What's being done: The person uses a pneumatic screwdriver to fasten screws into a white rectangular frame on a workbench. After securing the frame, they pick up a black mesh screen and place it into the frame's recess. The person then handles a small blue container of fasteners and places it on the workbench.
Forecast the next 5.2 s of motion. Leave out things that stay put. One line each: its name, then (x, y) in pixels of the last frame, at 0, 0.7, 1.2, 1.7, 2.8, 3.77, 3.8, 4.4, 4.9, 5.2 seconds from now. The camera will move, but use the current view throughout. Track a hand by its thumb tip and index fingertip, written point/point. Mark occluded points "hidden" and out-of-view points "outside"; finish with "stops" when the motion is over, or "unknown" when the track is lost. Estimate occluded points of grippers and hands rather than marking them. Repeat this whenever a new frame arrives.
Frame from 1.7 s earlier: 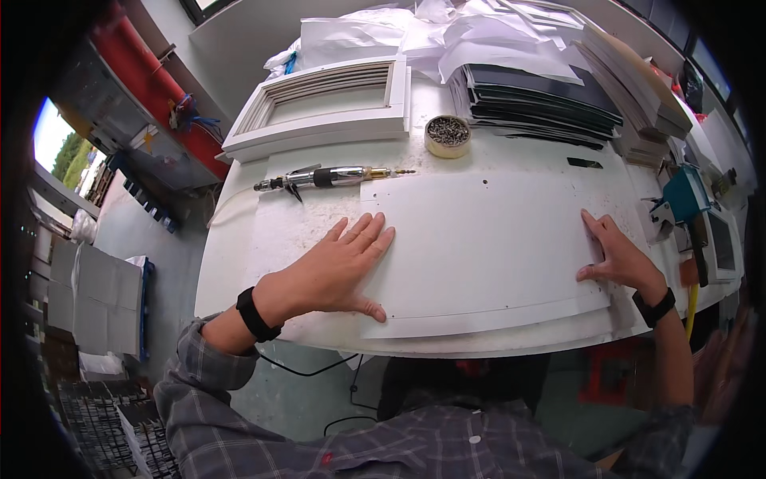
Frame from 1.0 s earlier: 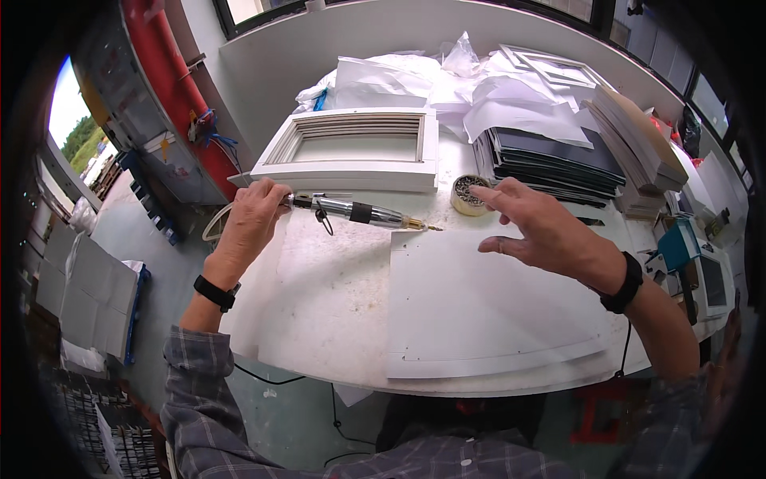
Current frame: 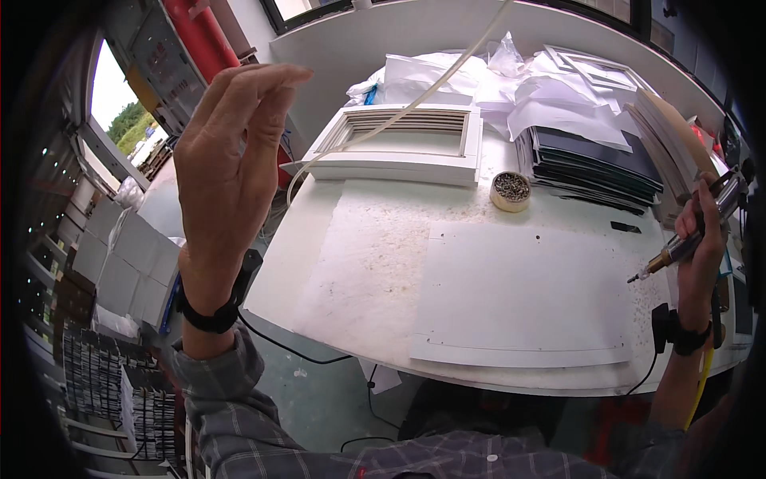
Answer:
silver pneumatic screwdriver: (691, 234) (702, 264) (702, 274) (700, 269) (664, 266) (616, 286) (609, 283) (554, 280) (551, 277) (545, 278)
handful of small screws: hidden hidden hidden (520, 185) (543, 270) stops
small metal screw: hidden hidden hidden hidden hidden (455, 306) (447, 313) (442, 344) stops
left hand: (292, 97)/(301, 76) (516, 192)/(519, 183) (515, 190)/(519, 186) (511, 183)/(513, 180) (532, 261)/(531, 260) (451, 306)/(452, 302) (441, 315)/(442, 310) (432, 343)/(433, 335) stops
right hand: (703, 190)/(698, 173) (710, 230)/(707, 222) (708, 241)/(706, 233) (702, 236)/(698, 229) (657, 240)/(655, 231) (622, 248)/(611, 248) (611, 249)/(600, 248) (550, 233)/(540, 232) (548, 234)/(536, 232) (541, 234)/(528, 232)

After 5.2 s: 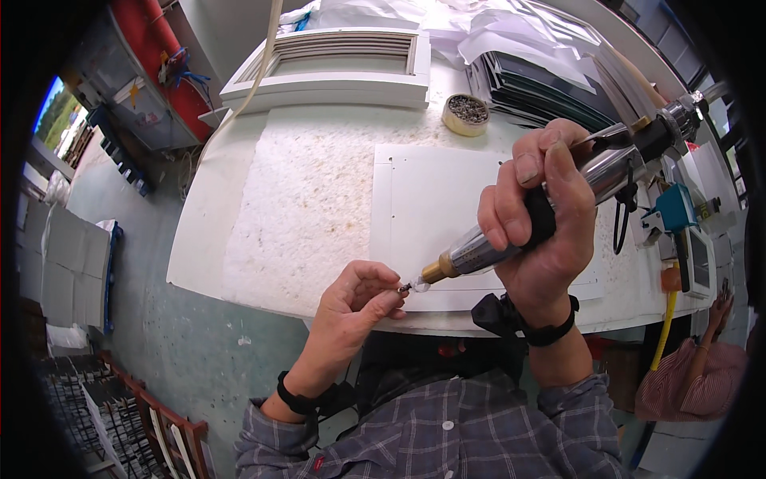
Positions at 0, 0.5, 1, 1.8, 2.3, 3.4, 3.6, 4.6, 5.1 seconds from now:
silver pneumatic screwdriver: (558, 201) (505, 189) (482, 198) (638, 172) (658, 203) (594, 141) (589, 133) (445, 57) (441, 55)
small metal screw: hidden hidden hidden hidden hidden (434, 228) (433, 227) (404, 163) (403, 163)
left hand: (396, 292)/(393, 278) (394, 294)/(402, 273) (391, 305)/(398, 271) (429, 244)/(437, 225) (484, 194)/(480, 183) (434, 214)/(434, 207) (430, 214)/(433, 206) (390, 161)/(403, 162) (390, 159)/(405, 159)
right hand: (564, 143)/(543, 140) (418, 189)/(434, 157) (390, 205)/(414, 206) (644, 124)/(623, 107) (668, 171)/(656, 153) (613, 99)/(590, 79) (603, 88)/(578, 71) (405, 40)/(405, 43) (401, 39)/(403, 43)

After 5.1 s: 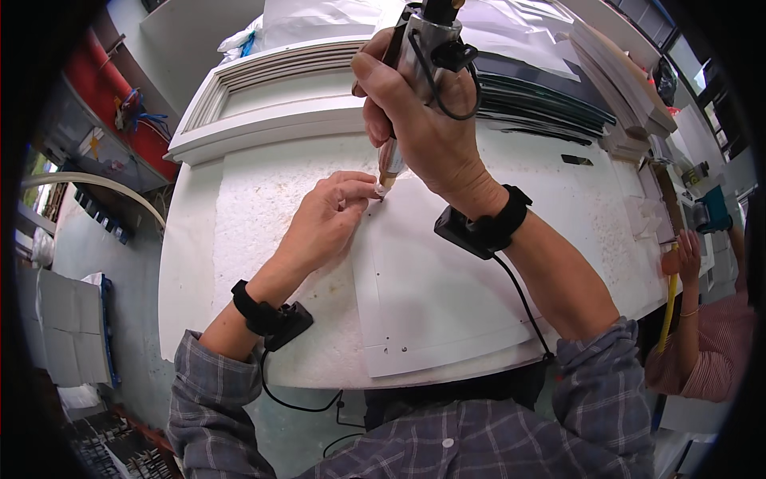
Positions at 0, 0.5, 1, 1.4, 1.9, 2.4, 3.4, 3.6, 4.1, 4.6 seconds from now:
silver pneumatic screwdriver: (410, 81) (397, 86) (428, 68) (672, 183) (687, 230) (693, 257) (690, 260) (693, 259) (686, 259) (672, 258)
small metal screw: hidden hidden hidden hidden hidden (582, 287) (584, 299) (592, 302) (644, 292) (638, 294)
left hand: (364, 200)/(381, 196) (353, 231)/(368, 205) (351, 233)/(369, 205) (483, 233)/(487, 215) (485, 222)/(484, 216) (557, 287)/(551, 280) (564, 301)/(558, 289) (571, 305)/(570, 292) (576, 306)/(589, 286) (577, 305)/(589, 284)
right hand: (353, 68)/(358, 70) (341, 87)/(351, 90) (370, 47)/(366, 68) (682, 142)/(659, 118) (696, 202)/(684, 180) (705, 235)/(700, 215) (702, 236)/(697, 219) (700, 236)/(691, 222) (671, 246)/(668, 230) (649, 256)/(653, 247)

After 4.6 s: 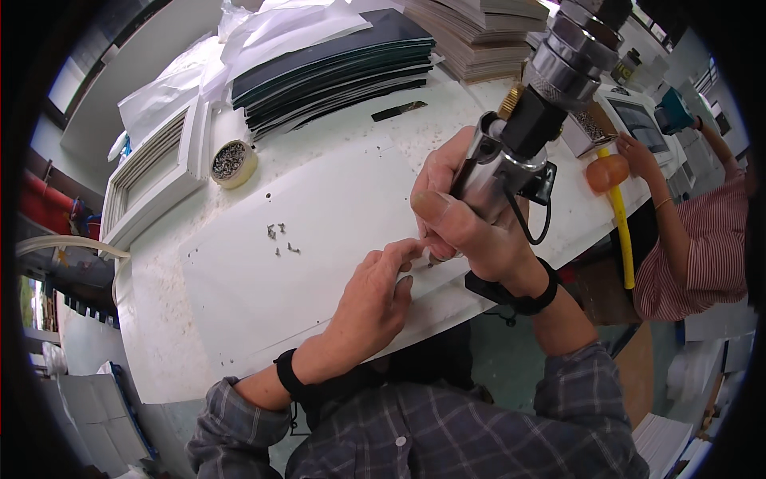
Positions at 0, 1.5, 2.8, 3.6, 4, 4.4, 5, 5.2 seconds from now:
silver pneumatic screwdriver: (491, 180) (472, 134) (488, 112) (480, 117) (457, 75) (375, 27) (367, 45) (365, 47)
small metal screw: hidden hidden (361, 252) (365, 252) (366, 222) (365, 155) (365, 154) (365, 147)
left hand: (410, 282)/(417, 253) (261, 237)/(258, 228) (338, 247)/(337, 246) (343, 246)/(342, 239) (351, 218)/(353, 215) (351, 166)/(359, 158) (351, 161)/(360, 156) (351, 177)/(358, 157)
right hand: (411, 202)/(430, 180) (445, 85)/(428, 77) (506, 55)/(471, 45) (495, 63)/(463, 51) (450, 20)/(422, 15) (326, 9)/(329, 23) (322, 45)/(326, 54) (321, 48)/(326, 57)

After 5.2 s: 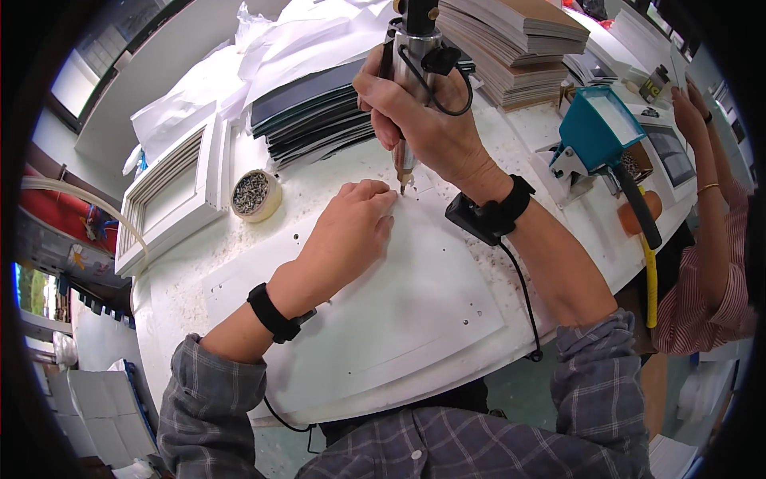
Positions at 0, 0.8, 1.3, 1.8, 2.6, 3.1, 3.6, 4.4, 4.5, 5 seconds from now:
silver pneumatic screwdriver: (410, 86) (427, 89) (519, 160) (588, 209) (565, 239) (570, 240) (569, 236) (548, 237) (541, 240) (578, 250)
small metal screw: hidden hidden hidden hidden (403, 322) (405, 319) (464, 306) (471, 305) stops
left hand: (386, 220)/(393, 197) (316, 223)/(327, 208) (308, 274)/(310, 265) (327, 290)/(322, 284) (398, 333)/(390, 318) (399, 329)/(394, 316) (446, 319)/(451, 301) (445, 315)/(464, 285) (446, 315)/(465, 285) (300, 308)/(303, 297)
right hand: (357, 87)/(362, 94) (367, 74)/(363, 75) (505, 106)/(480, 94) (594, 144)/(559, 123) (581, 171)/(540, 159) (586, 177)/(542, 158) (531, 202)/(512, 188) (475, 259)/(491, 235) (471, 261)/(489, 238) (569, 208)/(541, 184)

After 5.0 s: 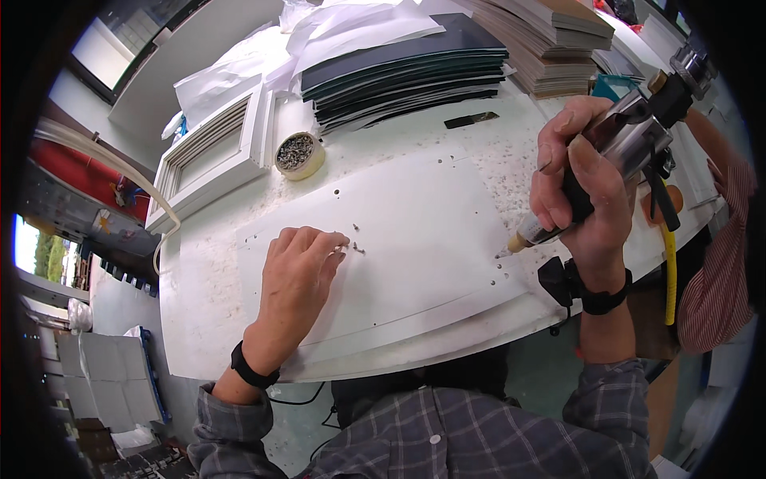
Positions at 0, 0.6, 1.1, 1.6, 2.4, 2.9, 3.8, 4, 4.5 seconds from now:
silver pneumatic screwdriver: (595, 180) (596, 173) (595, 163) (585, 162) (591, 149) (552, 121) (515, 125) (561, 130) (566, 139)
small metal screw: hidden hidden (436, 261) (444, 261) (460, 241) (491, 196) (473, 207) stops
left hand: (334, 256)/(340, 243) (356, 250)/(357, 247) (430, 269)/(416, 256) (438, 267)/(427, 253) (455, 249)/(445, 234) (462, 222)/(466, 204) (449, 221)/(456, 201) (355, 222)/(360, 214) (351, 229)/(348, 227)
right hand: (583, 138)/(560, 126) (591, 124)/(566, 119) (614, 111)/(583, 87) (601, 110)/(572, 97) (603, 100)/(575, 87) (502, 97)/(502, 97) (464, 113)/(449, 98) (546, 94)/(518, 59) (555, 94)/(522, 64)

